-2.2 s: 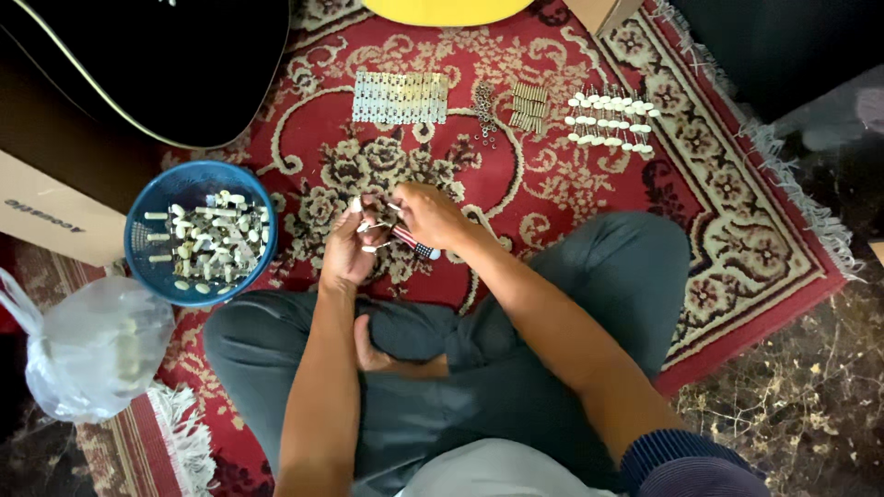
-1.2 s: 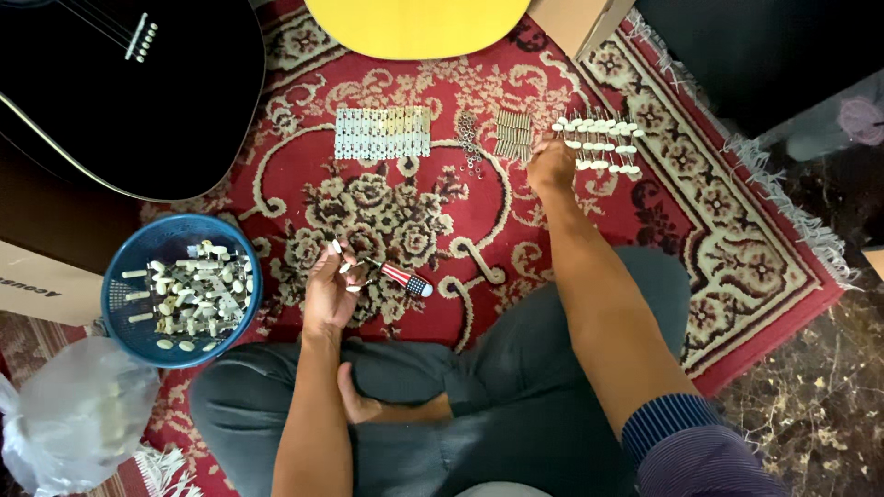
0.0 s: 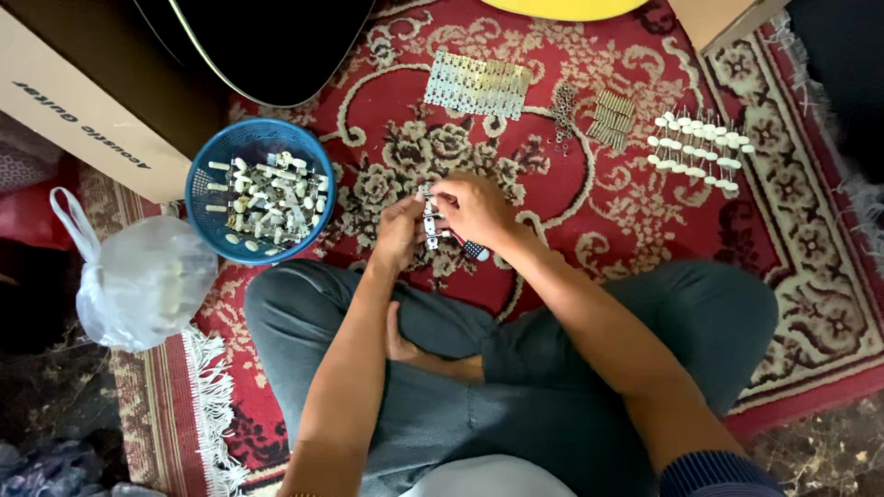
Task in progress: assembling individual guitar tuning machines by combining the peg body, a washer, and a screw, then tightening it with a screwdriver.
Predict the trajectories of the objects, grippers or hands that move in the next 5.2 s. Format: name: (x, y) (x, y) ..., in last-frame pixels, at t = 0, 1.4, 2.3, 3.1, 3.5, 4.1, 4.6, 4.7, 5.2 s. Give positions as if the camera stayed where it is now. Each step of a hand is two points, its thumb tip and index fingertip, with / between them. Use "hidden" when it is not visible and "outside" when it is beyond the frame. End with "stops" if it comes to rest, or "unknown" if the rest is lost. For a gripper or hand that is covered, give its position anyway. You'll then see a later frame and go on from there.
white-knobbed tuning peg: hidden (435, 190) (433, 191) (437, 192) (437, 190) (636, 72) hidden hidden hidden
right hand: (437, 199)/(432, 195) (523, 159)/(525, 166) (548, 152)/(550, 151) (439, 204)/(433, 188) (445, 199)/(441, 204) (645, 76)/(635, 86) (726, 191)/(732, 191) (719, 188)/(734, 186) (724, 189)/(737, 183)

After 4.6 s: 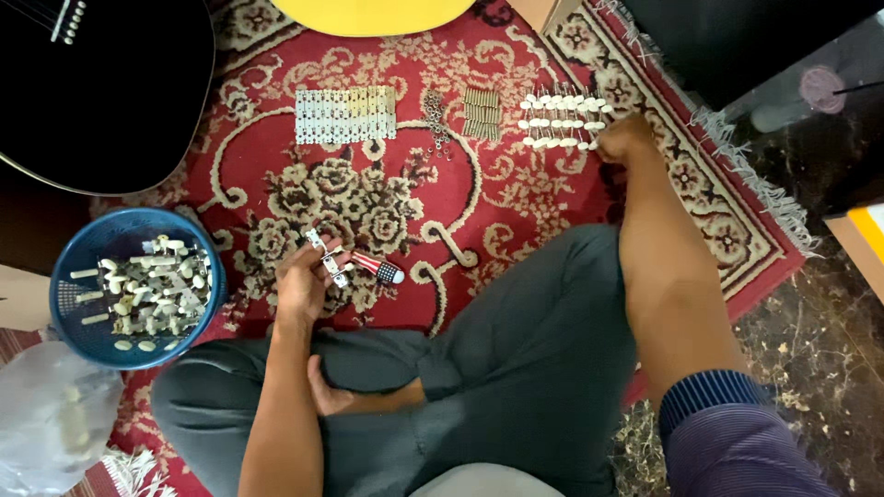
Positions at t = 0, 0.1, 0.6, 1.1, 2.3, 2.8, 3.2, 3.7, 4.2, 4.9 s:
metal tuning machine plate: (326, 257) (326, 257) (329, 256) (328, 259) (329, 241) (316, 241) (285, 237) (286, 233) (287, 236) (310, 237)
American flag screwdriver: (374, 266) (374, 266) (374, 266) (374, 266) (374, 266) (362, 270) (360, 255) (339, 254) stops
white-knobbed tuning peg: (337, 250) (337, 250) (339, 250) (338, 252) (340, 233) (327, 235) (303, 233) (301, 227) (304, 231) (324, 229)
left hand: (320, 250)/(326, 236) (319, 250)/(326, 239) (322, 249)/(327, 237) (319, 253)/(325, 239) (332, 248)/(331, 234) (335, 248)/(325, 238) (306, 244)/(299, 236) (306, 244)/(302, 235) (309, 243)/(306, 236) (312, 252)/(315, 244)
right hand: (602, 152)/(607, 151) (596, 151)/(608, 146) (600, 150)/(610, 142) (608, 124)/(607, 131) (358, 260)/(350, 249) (352, 260)/(355, 244) (367, 275)/(363, 255) (332, 267)/(335, 255) (336, 264)/(337, 254) (337, 257)/(333, 263)

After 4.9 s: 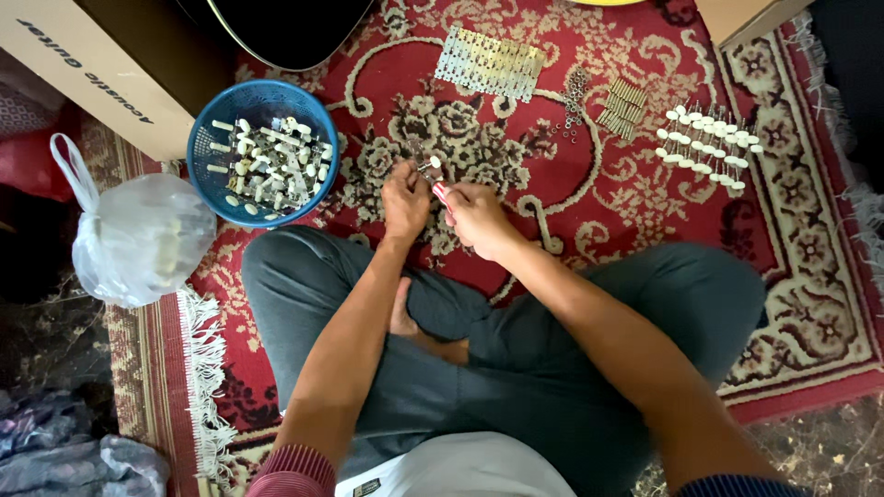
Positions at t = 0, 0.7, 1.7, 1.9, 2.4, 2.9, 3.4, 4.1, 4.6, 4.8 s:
metal tuning machine plate: (418, 166) (419, 176) (430, 181) (431, 181) (428, 170) stops
left hand: (414, 181)/(420, 174) (421, 185)/(427, 173) (425, 190)/(430, 188) (426, 192)/(429, 189) (421, 189)/(429, 191) (423, 191)/(430, 188) stops
right hand: (447, 190)/(438, 195) (444, 202)/(443, 202) (438, 185)/(451, 185) (443, 184)/(447, 180) (443, 192)/(443, 175) (439, 183)/(449, 174) stops

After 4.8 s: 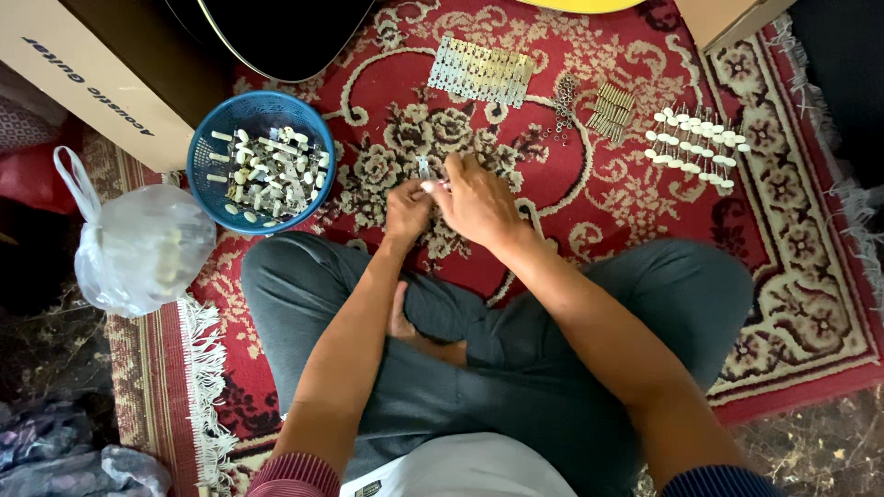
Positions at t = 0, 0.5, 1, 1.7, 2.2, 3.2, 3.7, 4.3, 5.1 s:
American flag screwdriver: (438, 186) (441, 188) (441, 187) (442, 181) (443, 183) (438, 186) (436, 185) (440, 184) (451, 167)
left hand: (426, 192)/(433, 190) (428, 198)/(433, 193) (426, 197)/(431, 193) (430, 197)/(433, 195) (430, 194)/(432, 194) (430, 199)/(438, 192) (436, 190)/(437, 181) (430, 196)/(434, 192) (420, 171)/(433, 171)
right hand: (435, 186)/(446, 175) (443, 186)/(443, 171) (449, 195)/(448, 173) (446, 185)/(445, 170) (454, 193)/(448, 174) (431, 192)/(443, 178) (437, 185)/(438, 183) (446, 181)/(455, 176) (462, 160)/(465, 160)

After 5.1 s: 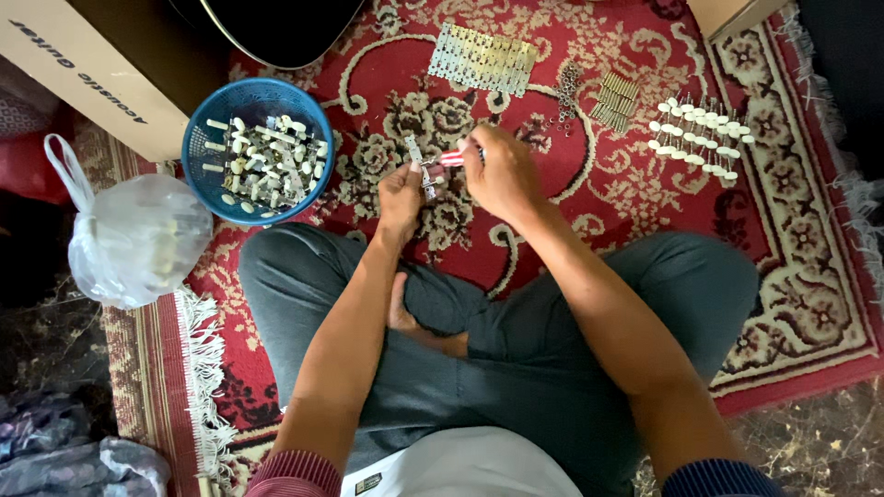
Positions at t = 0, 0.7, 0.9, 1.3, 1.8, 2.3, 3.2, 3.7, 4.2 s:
metal tuning machine plate: (420, 167) (421, 163) (427, 169) (446, 187) (425, 180) (425, 175) (430, 170) (418, 164) (417, 161)
American flag screwdriver: (454, 159) (463, 206) (482, 207) stops
white-knobbed tuning peg: hidden (426, 162) (430, 167) (441, 185) (429, 172) (429, 166) (441, 168) hidden hidden
metal string post: hidden (437, 165) (441, 171) (458, 186) (666, 74) hidden hidden hidden hidden
left hand: (422, 163)/(434, 163) (420, 165)/(431, 163) (425, 172)/(434, 169) (438, 184)/(449, 182) (421, 173)/(433, 166) (421, 166)/(433, 164) (430, 168)/(440, 168) (416, 169)/(424, 173) (416, 172)/(423, 178)
right hand: (466, 151)/(469, 151) (480, 223)/(468, 198) (463, 192)/(465, 175) (461, 194)/(454, 186) (678, 93)/(666, 81) (631, 123)/(626, 123) (500, 104)/(492, 110) (427, 175)/(433, 175) (430, 173)/(434, 179)

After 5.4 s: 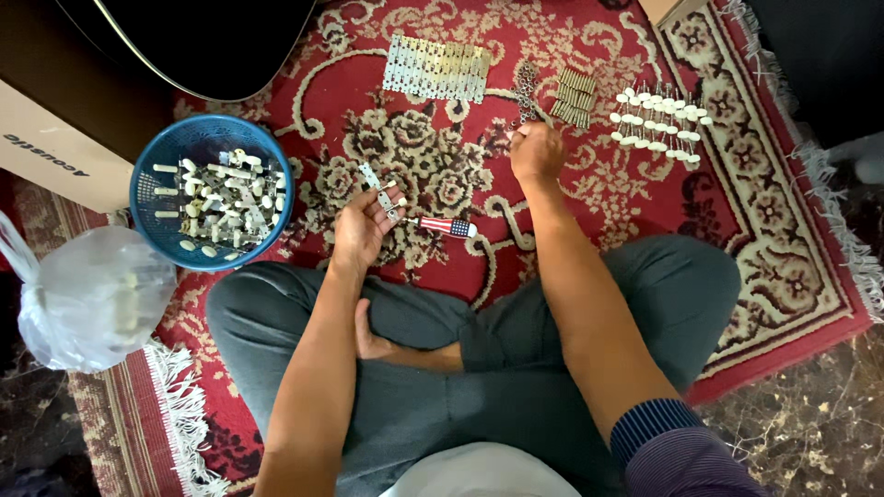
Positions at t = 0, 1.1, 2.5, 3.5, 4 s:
white-knobbed tuning peg: (389, 185) (405, 187) (705, 134) hidden hidden
left hand: (374, 190)/(387, 187) (402, 200)/(402, 187) (391, 194)/(381, 196) stops
right hand: (516, 137)/(516, 135) (404, 188)/(400, 183) (700, 146)/(695, 143) (673, 75)/(680, 77) (445, 236)/(434, 214)

